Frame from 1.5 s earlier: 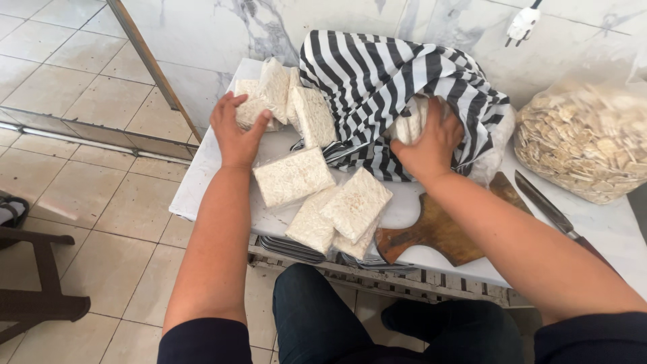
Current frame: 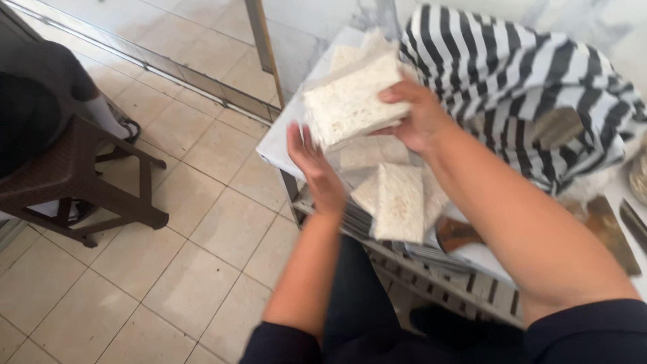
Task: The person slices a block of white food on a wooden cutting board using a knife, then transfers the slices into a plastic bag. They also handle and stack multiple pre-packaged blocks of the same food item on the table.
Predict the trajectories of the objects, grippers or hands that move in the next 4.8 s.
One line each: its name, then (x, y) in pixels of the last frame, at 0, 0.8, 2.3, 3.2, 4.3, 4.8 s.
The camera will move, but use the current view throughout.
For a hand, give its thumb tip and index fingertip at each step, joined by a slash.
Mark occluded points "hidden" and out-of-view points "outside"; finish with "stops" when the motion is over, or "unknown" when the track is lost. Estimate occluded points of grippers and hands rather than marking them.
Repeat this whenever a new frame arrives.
black and white striped plastic bag: (516, 96) (516, 96) (514, 95) (527, 113) (531, 102) (531, 102)
stack of wrapped white blocks: (354, 99) (318, 113) (335, 115) stops
wrapped white block: (403, 66) (403, 66) (403, 66) (403, 66) (403, 66) (388, 69)
wrapped white block: (380, 59) (380, 59) (380, 59) (380, 59) (371, 49) (363, 46)
left hand: (316, 174)/(288, 127) (325, 134)/(280, 118) (330, 64)/(309, 60) (354, 71)/(349, 57) (359, 46)/(348, 60) (358, 48)/(340, 51)
right hand: (384, 96)/(374, 66) (363, 163)/(364, 122) (426, 69)/(431, 29) (508, 80)/(513, 59) (446, 129)/(444, 115) (372, 106)/(383, 78)

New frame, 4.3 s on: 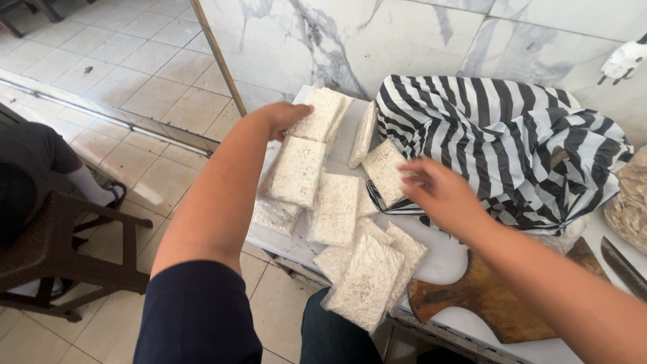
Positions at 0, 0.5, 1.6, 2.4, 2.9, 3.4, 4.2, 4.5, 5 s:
wrapped white block: (336, 209) (336, 209) (336, 209) (336, 209) (331, 208) (328, 195) (345, 189) (344, 195) (332, 194)
wrapped white block: (387, 172) (387, 172) (374, 166) (341, 129) (346, 134) stops
wrapped white block: (363, 134) (342, 131) (350, 130) hidden hidden hidden hidden hidden hidden
left hand: (311, 108)/(304, 120) (309, 112)/(295, 113) (276, 108)/(278, 108) (294, 207)/(257, 175) (292, 207)/(252, 176) (292, 208)/(253, 177) (298, 215)/(246, 178) (298, 231)/(240, 184) (293, 220)/(237, 189)
right hand: (407, 190)/(404, 173) (333, 165)/(340, 135) (382, 195)/(385, 152) (345, 139)/(351, 119) (332, 244)/(332, 176) (315, 237)/(337, 166) (333, 216)/(366, 155) (341, 216)/(364, 162) (342, 192)/(362, 157)

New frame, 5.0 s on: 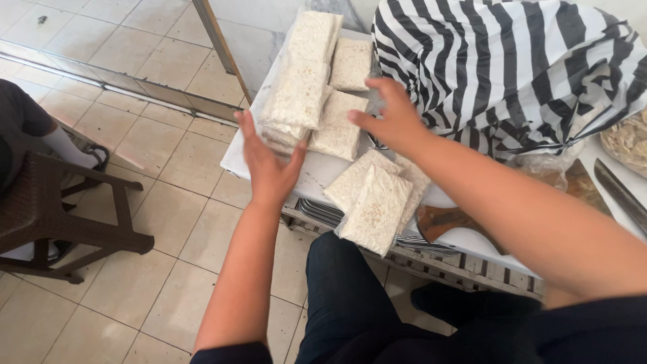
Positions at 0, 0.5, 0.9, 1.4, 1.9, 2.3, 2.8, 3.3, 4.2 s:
black and white striped plastic bag: (500, 76) (500, 76) (500, 76) (500, 76) (500, 76) (500, 76) (500, 76) (509, 67) (491, 65)
bunch of wrapped white blocks: (377, 200) (378, 191) (400, 182) (405, 177) (386, 65) (349, 40) (342, 37) stops
bunch of three wrapped white blocks: hidden hidden hidden hidden hidden hidden hidden (494, 88) (468, 89)
left hand: (302, 146)/(245, 112) (386, 239)/(344, 184) (396, 227)/(355, 170) (418, 212)/(366, 151) (330, 136)/(261, 107) (315, 127)/(270, 104) (312, 133)/(253, 116) (457, 90)/(488, 34) (466, 68)/(435, 55)
right hand: (350, 116)/(369, 81) (397, 181)/(406, 163) (404, 198)/(413, 148) (419, 196)/(430, 139) (385, 63)/(379, 64) (346, 34)/(357, 46) (393, 135)/(392, 113) (589, 81)/(609, 60) (552, 207)/(551, 181)

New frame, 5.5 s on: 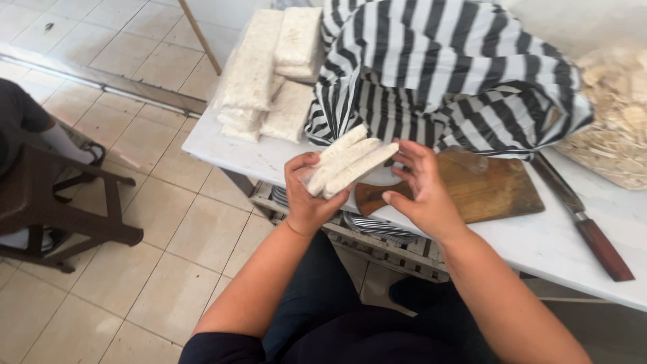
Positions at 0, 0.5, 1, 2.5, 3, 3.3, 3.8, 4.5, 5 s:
black and white striped plastic bag: (445, 81) (445, 81) (441, 67) (446, 74) (446, 74) (453, 53) (461, 50) (461, 54) (466, 66)
bunch of three wrapped white blocks: (349, 162) (320, 190) (300, 140) (280, 100) (283, 93) stops
left hand: (351, 186)/(317, 162) (328, 208)/(285, 185) (290, 171)/(284, 151) (233, 95)/(222, 88) (245, 91)/(213, 68) (449, 118)/(460, 98) (508, 71)/(487, 59) (491, 68)/(474, 62) (476, 120)/(470, 85)
right hand: (386, 197)/(403, 143) (334, 169)/(323, 128) (370, 110)/(388, 80) (288, 104)/(309, 93) (373, 152)/(372, 148) (507, 76)/(512, 84) (520, 92)/(523, 70) (527, 109)/(551, 78) (527, 107)/(546, 88)

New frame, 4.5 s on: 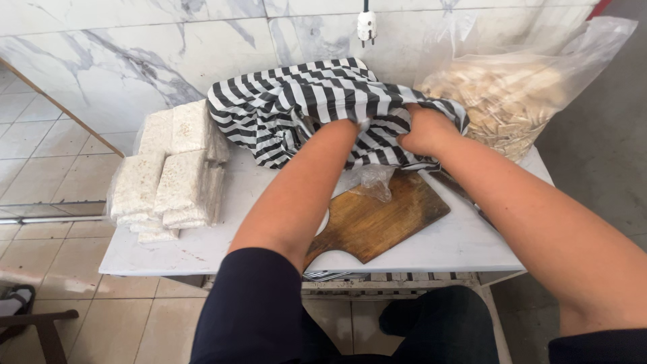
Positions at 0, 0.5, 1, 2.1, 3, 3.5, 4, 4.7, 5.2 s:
black and white striped plastic bag: (334, 109) (347, 114) (316, 141) (333, 115) (294, 143) (263, 146) (317, 127) (324, 135) (315, 131)
small stack of wrapped white blocks: hidden (356, 149) (220, 219) (218, 214) stops
left hand: (369, 109)/(356, 107) (365, 160)/(348, 134) (226, 228)/(214, 234) (241, 125)/(205, 79) (290, 215)/(257, 157) (244, 209)/(192, 159) (246, 149)/(206, 135) (307, 175)/(306, 182) (300, 149)/(291, 151)
right hand: (400, 139)/(410, 109) (406, 134)/(416, 114) (336, 211)/(325, 194) (338, 151)/(328, 128) (293, 118)/(291, 105) (302, 124)/(302, 111) (300, 131)/(301, 116) (332, 169)/(334, 155) (324, 159)/(330, 146)

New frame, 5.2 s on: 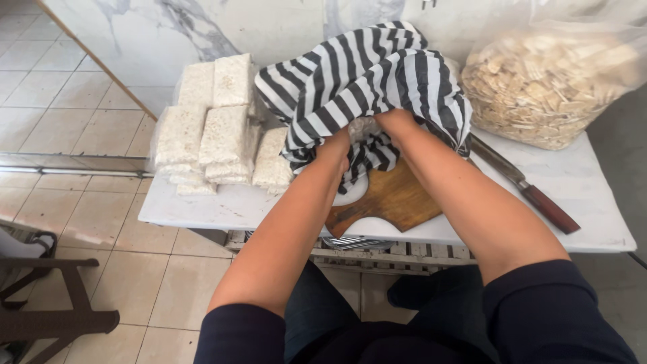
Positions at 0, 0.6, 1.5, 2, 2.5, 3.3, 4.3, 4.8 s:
black and white striped plastic bag: (364, 96) (373, 119) (372, 137) (394, 114) (474, 88) (477, 127) stops
thick stack of wrapped white blocks: (364, 129) (382, 180) (322, 259) (308, 264) (312, 255) (352, 193) (297, 77) (290, 70)
left hand: (347, 113)/(333, 115) (370, 163)/(376, 158) (295, 276)/(327, 247) (287, 285)/(308, 259) (289, 276)/(313, 251) (312, 208)/(328, 188) (300, 57)/(284, 75) (274, 44)/(269, 49)
right hand: (369, 127)/(375, 114) (397, 186)/(397, 155) (357, 321)/(333, 308) (370, 115)/(359, 99) (509, 65)/(505, 29) (376, 199)/(376, 159) (303, 59)/(293, 70) (309, 50)/(307, 55)

